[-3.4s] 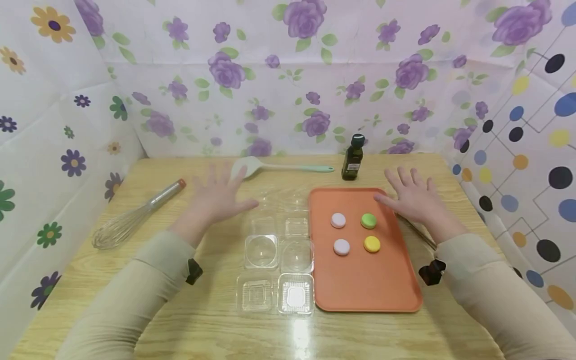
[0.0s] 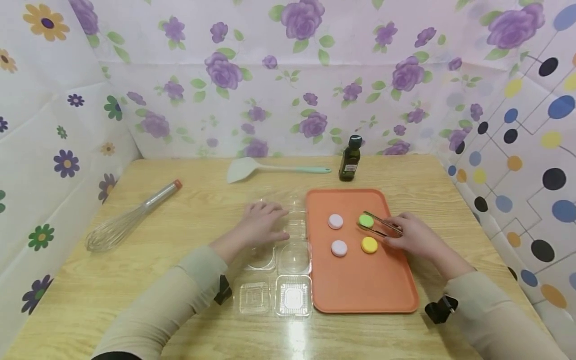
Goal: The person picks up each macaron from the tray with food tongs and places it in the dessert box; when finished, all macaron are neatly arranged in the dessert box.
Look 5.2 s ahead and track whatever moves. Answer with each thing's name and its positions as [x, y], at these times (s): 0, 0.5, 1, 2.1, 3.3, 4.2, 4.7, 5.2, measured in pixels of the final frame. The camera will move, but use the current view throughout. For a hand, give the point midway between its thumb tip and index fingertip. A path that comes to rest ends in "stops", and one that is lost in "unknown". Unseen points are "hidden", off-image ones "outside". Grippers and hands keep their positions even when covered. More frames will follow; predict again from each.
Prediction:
metal food tongs: [417, 242] [419, 241] [407, 234] [348, 225] [345, 225] [382, 230] [390, 233] [391, 232]
green macaron: [366, 221] [365, 220] [354, 213] [298, 221] [294, 226] stops
left hand: [286, 222] [287, 219] [287, 221] [287, 222] [287, 222] [287, 230] [286, 255] [286, 271]
right hand: [378, 229] [378, 229] [368, 223] [313, 224] [311, 225] [344, 225] [353, 227] [351, 226]

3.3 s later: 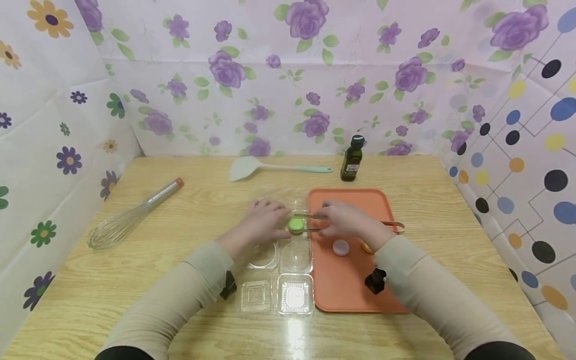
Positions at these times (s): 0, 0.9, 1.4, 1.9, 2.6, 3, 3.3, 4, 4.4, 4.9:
metal food tongs: [347, 224] [384, 229] [391, 232] [392, 231] [387, 234] [381, 241] [381, 242] [370, 265] [360, 276] [359, 275]
pale lilac macaron: [337, 220] [337, 220] [337, 220] [336, 218] [328, 223] [320, 234] [320, 235] [309, 270] [301, 287] [298, 289]
left hand: [289, 221] [289, 229] [288, 254] [288, 270] [287, 286] stops
right hand: [312, 224] [346, 224] [354, 226] [353, 226] [347, 230] [342, 238] [341, 240] [331, 268] [323, 281] [318, 284]

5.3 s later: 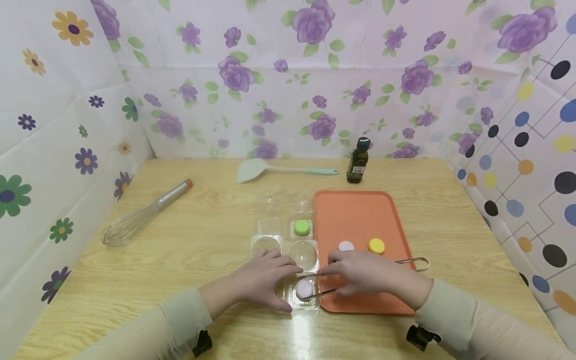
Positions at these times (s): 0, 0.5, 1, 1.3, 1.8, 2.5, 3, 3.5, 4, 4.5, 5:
metal food tongs: [364, 274] [377, 266] [396, 254] [401, 251] [406, 249] [382, 245] [341, 251] [319, 264] [319, 266] [321, 266] [362, 255]
pale lilac macaron: [346, 247] [346, 247] [346, 247] [346, 247] [346, 247] [323, 244] [285, 257] [265, 285] stops
left hand: [293, 287] [288, 281] [269, 282] [259, 284] [258, 285] [257, 284] [256, 287] [257, 287] [257, 288] [257, 287] [256, 265]
right hand: [324, 281] [337, 270] [353, 254] [359, 250] [362, 249] [341, 246] [307, 255] [288, 275] [285, 278] [288, 276] [324, 257]

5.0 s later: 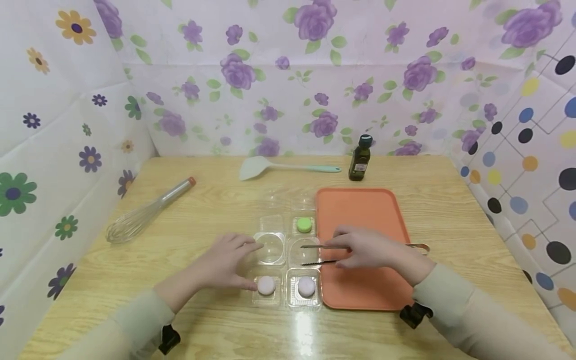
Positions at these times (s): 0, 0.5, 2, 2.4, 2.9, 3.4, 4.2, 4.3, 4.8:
metal food tongs: [364, 252] [416, 246] [418, 244] [389, 230] [356, 219] [328, 214] [316, 211] [316, 211] [320, 214]
yellow macaron: [379, 243] [379, 243] [355, 230] [331, 221] [303, 215] [279, 213] [270, 216] stops
left hand: [258, 263] [260, 223] [266, 215] stops
right hand: [326, 255] [371, 241] [376, 238] [351, 227] [322, 218] [298, 215] [287, 217] stops

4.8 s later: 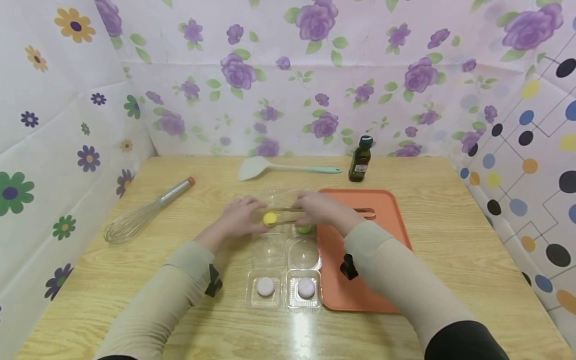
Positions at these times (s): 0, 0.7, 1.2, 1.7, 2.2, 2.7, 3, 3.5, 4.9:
metal food tongs: [320, 215] [366, 218] [399, 225] [432, 241] [451, 250] [455, 251] stops
left hand: [265, 216] [265, 216] [266, 216] [266, 215] [266, 215] [266, 215] [267, 215] [266, 215] [290, 196]
right hand: [291, 216] [332, 212] [370, 215] [400, 223] [419, 227] [422, 227] [422, 228] [420, 222] [316, 194]

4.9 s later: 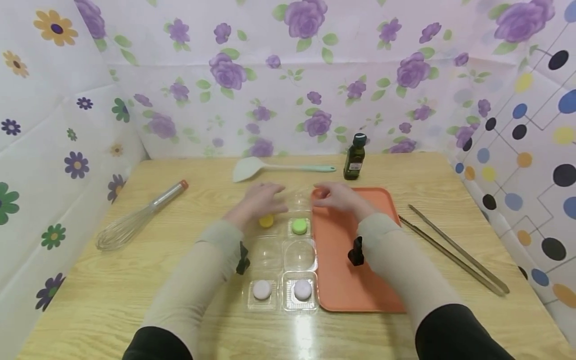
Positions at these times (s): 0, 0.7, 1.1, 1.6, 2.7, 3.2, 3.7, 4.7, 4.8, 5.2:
clear plastic dessert box lid: [300, 200] [299, 196] [298, 193] [297, 188] [298, 189] [297, 189] [296, 192] [297, 201] stops
right hand: [310, 194] [306, 190] [305, 186] [305, 184] [304, 185] [305, 179] [301, 184] [300, 199] [300, 200] [302, 203]

